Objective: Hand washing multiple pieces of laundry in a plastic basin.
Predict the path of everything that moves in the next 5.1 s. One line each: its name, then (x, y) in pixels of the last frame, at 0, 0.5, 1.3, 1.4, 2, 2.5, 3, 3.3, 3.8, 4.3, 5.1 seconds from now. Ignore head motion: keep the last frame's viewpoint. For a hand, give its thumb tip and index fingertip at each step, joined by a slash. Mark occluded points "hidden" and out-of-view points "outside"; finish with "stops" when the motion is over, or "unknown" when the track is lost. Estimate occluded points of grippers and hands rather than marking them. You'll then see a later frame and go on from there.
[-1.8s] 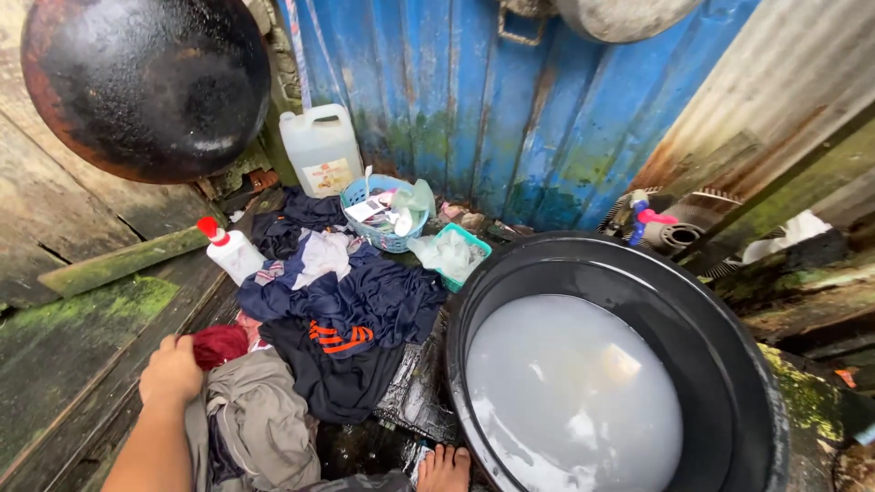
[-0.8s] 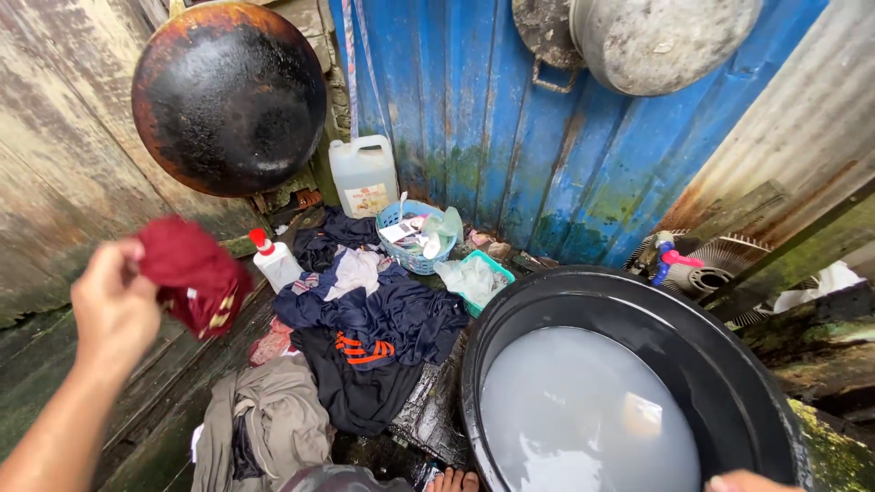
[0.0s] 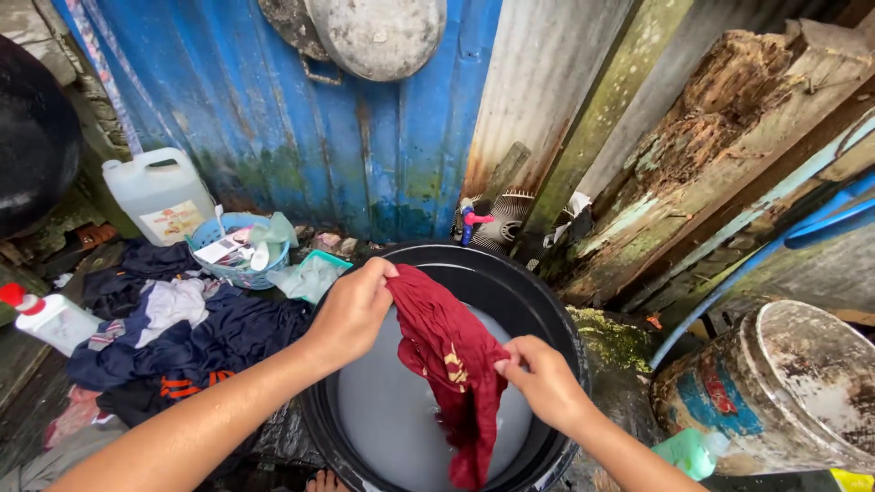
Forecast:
maroon shirt with gold print: (451, 362) (470, 365) (415, 369) (418, 370) (424, 364) (424, 349) (418, 356) (442, 365) (438, 381) (427, 394) (445, 366)
left hand: (390, 289)/(391, 281) (364, 314)/(371, 300) (395, 415)/(411, 367) (402, 413)/(415, 354) (403, 403)/(405, 346) (410, 406)/(426, 341) (405, 400)/(424, 364) (420, 338)/(423, 322) (417, 383)/(403, 368) (392, 365)/(393, 358) (398, 349)/(397, 335)
right hand: (500, 364)/(507, 361) (557, 329)/(555, 327) (442, 445)/(425, 399) (445, 435)/(430, 387) (466, 386)/(469, 369) (440, 410)/(432, 347) (446, 409)/(435, 375) (445, 378)/(463, 366) (456, 368)/(459, 362) (454, 383)/(456, 373) (467, 315)/(473, 322)

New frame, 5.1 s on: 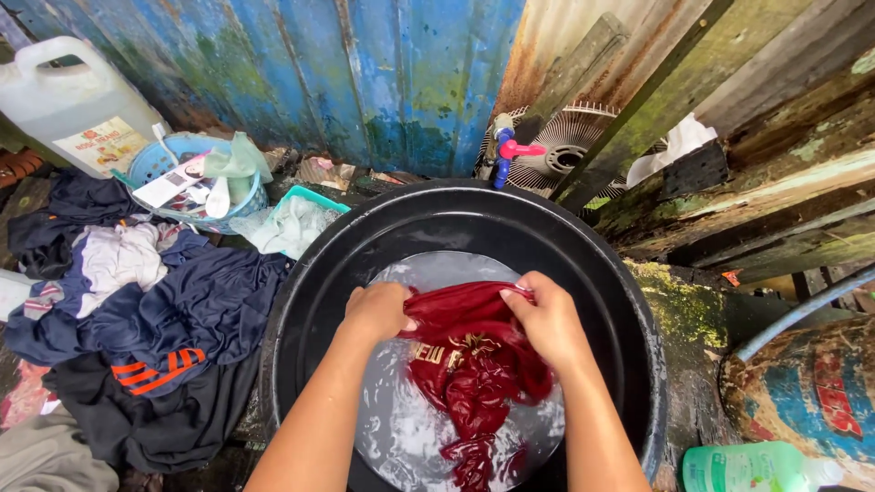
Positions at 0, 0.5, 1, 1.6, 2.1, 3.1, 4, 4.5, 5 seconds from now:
maroon shirt with gold print: (472, 355) (460, 342) (457, 340) (459, 391) (454, 397) (471, 330) (452, 357) (461, 350) (470, 322)
left hand: (411, 325)/(410, 305) (427, 303)/(425, 269) (417, 383)/(439, 316) (421, 322)/(425, 298) (410, 347)/(409, 339) (396, 261)/(399, 248) (424, 377)/(406, 356) (408, 328)/(410, 317) (408, 249)/(390, 238)
right hand: (506, 293)/(513, 301) (500, 313)/(519, 280) (480, 402)/(482, 322) (478, 362)/(495, 350) (480, 382)/(498, 371) (558, 273)/(559, 272) (486, 375)/(500, 368) (486, 356)/(520, 333) (544, 286)/(557, 265)

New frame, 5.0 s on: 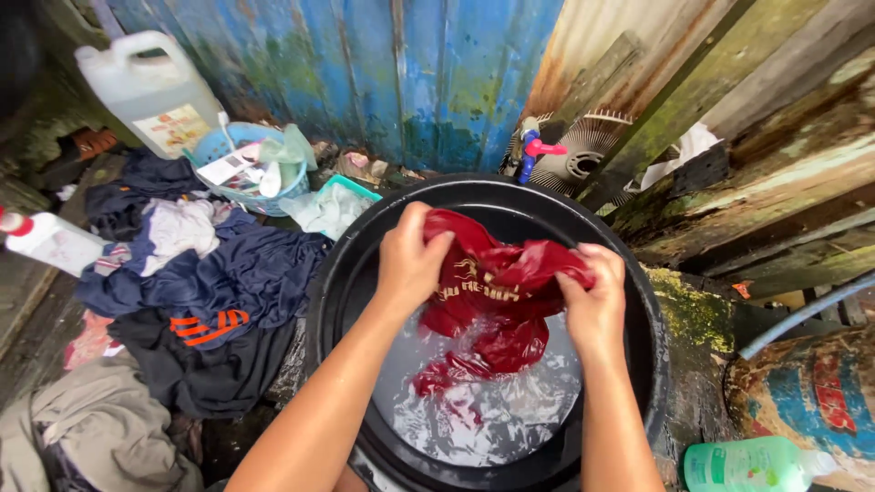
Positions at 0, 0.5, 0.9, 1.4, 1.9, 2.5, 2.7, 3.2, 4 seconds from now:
maroon shirt with gold print: (492, 298) (513, 302) (626, 287) (516, 333) (516, 346) (494, 369) (494, 347) (519, 345) (548, 357)
left hand: (443, 229)/(428, 219) (512, 342)/(478, 171) (527, 337)/(522, 304) (529, 303)/(552, 271) (501, 307)/(537, 239) (527, 288)/(521, 282) (512, 268)/(504, 262) (501, 384)/(508, 377) (476, 385)/(524, 299)
right hand: (559, 273)/(572, 254) (525, 275)/(538, 273) (767, 293)/(822, 241) (526, 380)/(569, 280) (488, 364)/(500, 314) (490, 385)/(485, 314) (477, 379)/(488, 303) (551, 316)/(558, 303) (522, 315)/(541, 300)

